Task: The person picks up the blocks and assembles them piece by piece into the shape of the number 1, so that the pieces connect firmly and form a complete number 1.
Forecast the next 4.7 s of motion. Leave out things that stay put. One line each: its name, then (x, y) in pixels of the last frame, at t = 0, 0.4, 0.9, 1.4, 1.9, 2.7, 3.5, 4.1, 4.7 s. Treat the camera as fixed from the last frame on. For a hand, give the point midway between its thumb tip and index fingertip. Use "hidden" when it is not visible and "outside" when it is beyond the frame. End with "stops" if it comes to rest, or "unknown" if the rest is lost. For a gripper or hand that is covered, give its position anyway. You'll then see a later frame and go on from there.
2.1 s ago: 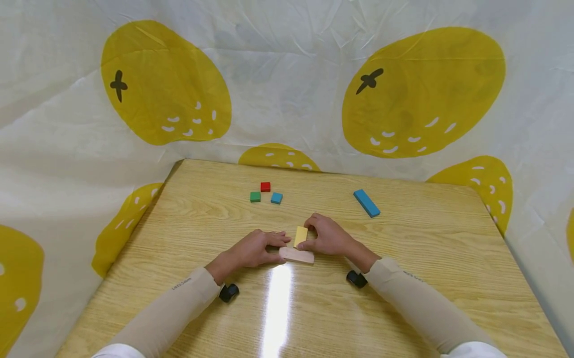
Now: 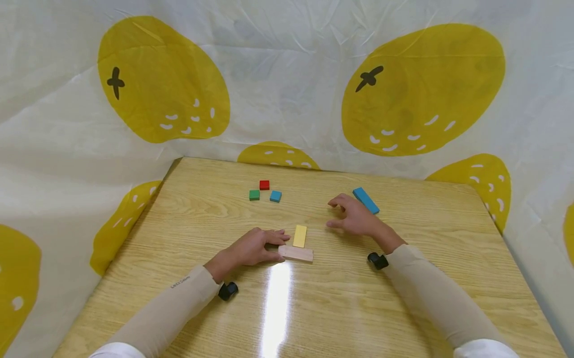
long blue rectangular block: (366, 200) (366, 200) (366, 200) (366, 200) (364, 198) (366, 201) (360, 204) (348, 205) (338, 205)
right hand: (334, 215) (343, 209) (355, 203) (365, 202) (369, 202) (371, 202) (364, 204) (352, 205) (342, 205)

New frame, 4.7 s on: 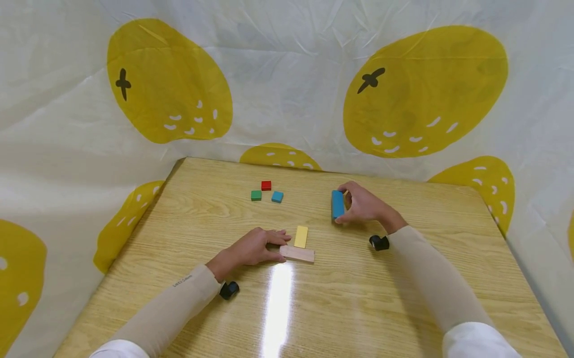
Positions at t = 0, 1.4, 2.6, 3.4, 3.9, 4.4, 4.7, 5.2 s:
long blue rectangular block: (338, 205) (322, 206) (312, 208) (307, 209) stops
right hand: (343, 206) (327, 207) (316, 208) (312, 209) stops

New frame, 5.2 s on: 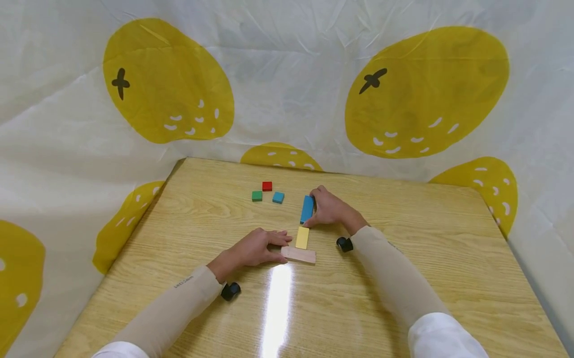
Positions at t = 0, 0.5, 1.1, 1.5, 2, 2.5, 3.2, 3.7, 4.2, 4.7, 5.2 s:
right hand: (311, 210) (311, 205) (311, 207) (310, 208) (310, 209) (310, 209) (311, 210) (310, 207) (304, 202) (296, 198) (295, 199)

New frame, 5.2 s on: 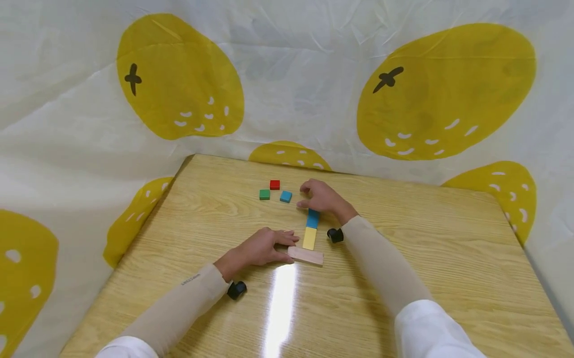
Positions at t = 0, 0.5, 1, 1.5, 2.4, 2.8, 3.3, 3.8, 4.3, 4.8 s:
small blue square block: (286, 197) (286, 197) (286, 197) (286, 197) (298, 191) (306, 189) (313, 189) (317, 189) (319, 191) (322, 192)
right hand: (304, 199) (308, 201) (298, 200) (291, 199) (303, 192) (311, 190) (318, 191) (321, 190) stops

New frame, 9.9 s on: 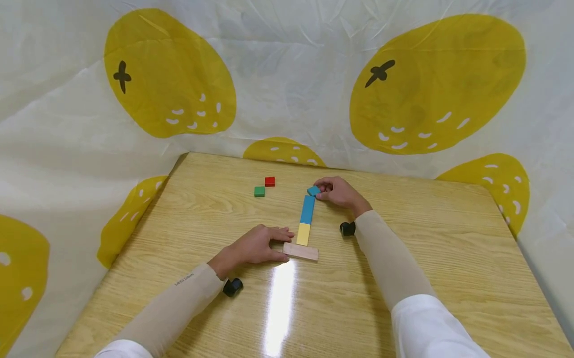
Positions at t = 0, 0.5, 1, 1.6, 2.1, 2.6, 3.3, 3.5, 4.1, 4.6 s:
left hand: (298, 249) (297, 249) (286, 231) (271, 208) (260, 192) (260, 191) (264, 192) (267, 187) (278, 182) (282, 182)

